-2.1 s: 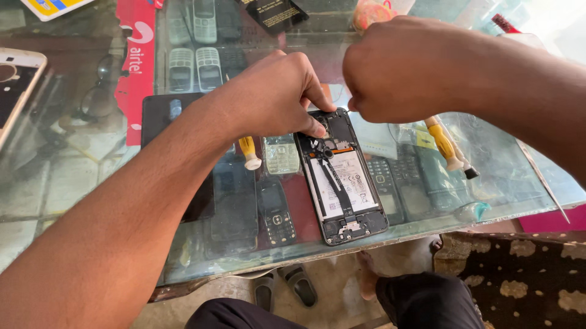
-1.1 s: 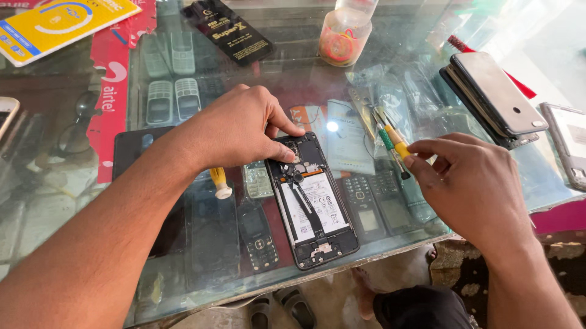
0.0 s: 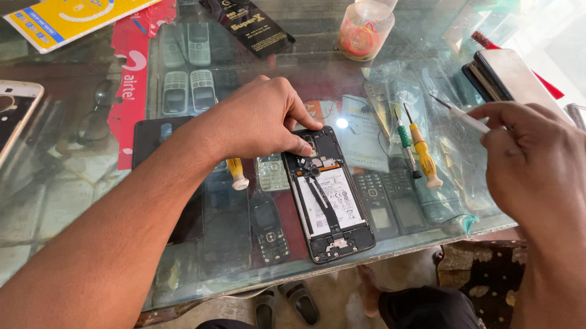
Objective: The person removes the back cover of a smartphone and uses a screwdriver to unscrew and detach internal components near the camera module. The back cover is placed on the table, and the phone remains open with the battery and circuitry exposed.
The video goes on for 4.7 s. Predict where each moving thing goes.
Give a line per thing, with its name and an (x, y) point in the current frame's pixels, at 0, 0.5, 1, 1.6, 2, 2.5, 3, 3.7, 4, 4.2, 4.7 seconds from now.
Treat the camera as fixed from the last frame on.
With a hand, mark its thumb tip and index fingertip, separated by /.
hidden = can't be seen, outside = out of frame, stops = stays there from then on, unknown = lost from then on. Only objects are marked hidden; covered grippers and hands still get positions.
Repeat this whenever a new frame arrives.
white screwdriver with black cap: (472, 122) (364, 125) (365, 123) (372, 117) (372, 121) (371, 120) (370, 121) (369, 121) (346, 117) (339, 115) (335, 122)
right hand: (498, 130)/(485, 113) (377, 121)/(382, 117) (375, 129)/(377, 124) (379, 131)/(369, 126) (378, 132)/(371, 126) (372, 129)/(368, 121) (375, 130)/(370, 124) (370, 130)/(368, 123) (357, 102)/(403, 101) (341, 111)/(371, 110) (335, 108)/(376, 90)

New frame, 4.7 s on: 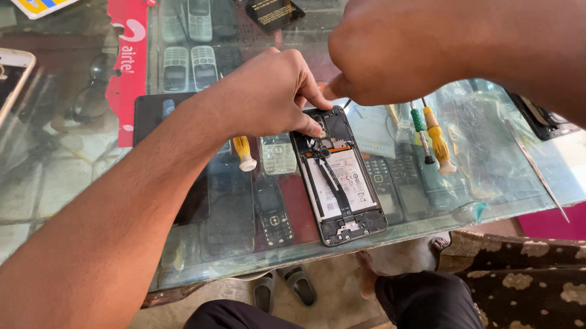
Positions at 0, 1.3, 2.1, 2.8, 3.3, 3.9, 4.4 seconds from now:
white screwdriver with black cap: (349, 102) (357, 93) (350, 101) (350, 101) (357, 90) (350, 99) (351, 100)
right hand: (348, 88)/(393, 70) (351, 85)/(408, 72) (347, 83)/(396, 64) (359, 98)/(393, 71) (356, 85)/(413, 68) (355, 92)/(389, 68) (351, 94)/(392, 85)

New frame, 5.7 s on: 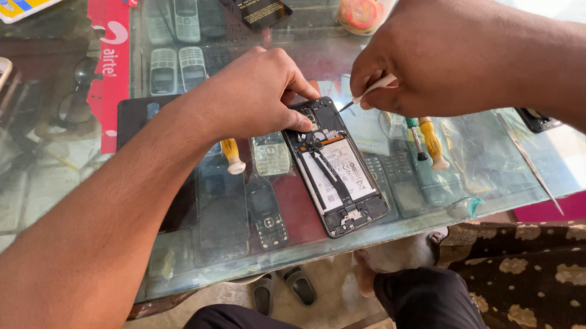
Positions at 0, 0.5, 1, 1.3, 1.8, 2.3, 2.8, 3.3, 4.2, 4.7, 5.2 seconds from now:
white screwdriver with black cap: (376, 86) (375, 86) (344, 96) (342, 105) (350, 93) (352, 96) (359, 90) (370, 107) (391, 138) stops
right hand: (377, 106)/(373, 91) (376, 105)/(375, 93) (341, 92)/(381, 72) (342, 106)/(366, 83) (382, 91)/(399, 71) (370, 85)/(385, 77) (381, 89)/(333, 54) (359, 103)/(348, 59) (388, 141)/(386, 127) stops

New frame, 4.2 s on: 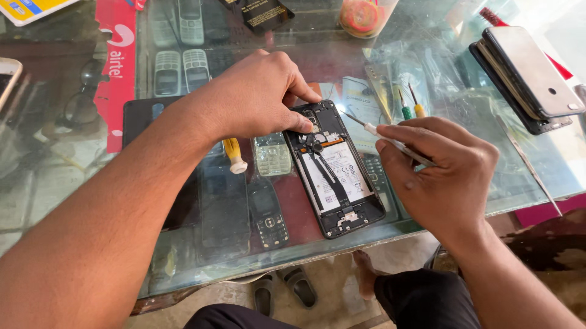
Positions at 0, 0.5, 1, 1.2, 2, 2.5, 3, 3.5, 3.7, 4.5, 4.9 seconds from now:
white screwdriver with black cap: (389, 140) (387, 142) (387, 143) (386, 143) (385, 142) (388, 142) (385, 137) (386, 135) (396, 131) (394, 147) (398, 156)
left hand: (306, 131)/(314, 95) (307, 131)/(315, 97) (307, 132)/(315, 97) (307, 132)/(316, 97) (331, 122)/(328, 110) (295, 93)/(298, 89) (134, 143)/(150, 142) (214, 108)/(215, 84) (287, 108)/(293, 87) (330, 129)/(311, 101) (329, 135)/(311, 102)
right hand: (386, 142)/(384, 129) (382, 141)/(381, 127) (382, 141)/(381, 127) (383, 141)/(382, 127) (379, 139)/(378, 125) (381, 139)/(382, 123) (376, 134)/(377, 123) (377, 131)/(378, 119) (390, 128)/(392, 114) (398, 143)/(397, 136) (411, 150)/(408, 150)

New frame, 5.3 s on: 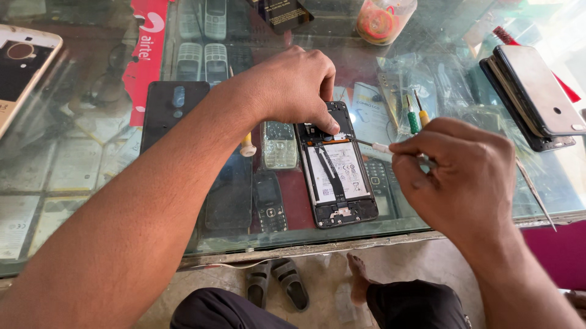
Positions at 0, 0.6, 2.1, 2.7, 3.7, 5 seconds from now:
white screwdriver with black cap: (387, 150) (364, 114) hidden (404, 125) (361, 121) hidden
right hand: (409, 148)/(398, 148) (362, 109)/(398, 111) unknown

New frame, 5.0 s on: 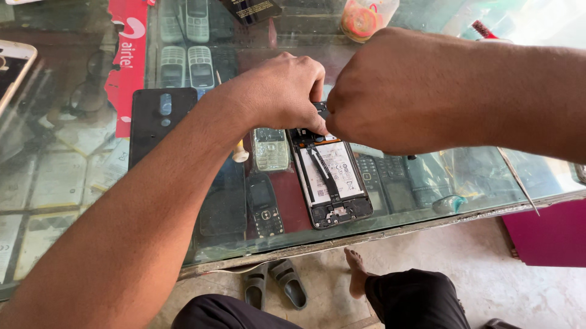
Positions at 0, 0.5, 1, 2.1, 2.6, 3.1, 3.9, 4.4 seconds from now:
white screwdriver with black cap: hidden (348, 125) (351, 130) (358, 118) (428, 124) (390, 164) stops
green screwdriver: (403, 144) (403, 144) (403, 144) (403, 144) (403, 144) (403, 144) (382, 127) (382, 127)
right hand: (381, 120)/(390, 110) (359, 122)/(392, 105) (372, 133)/(403, 116) (382, 119)/(407, 104) (428, 124)/(417, 110) (402, 128)/(418, 121) (362, 133)/(366, 121) (370, 130)/(370, 124)

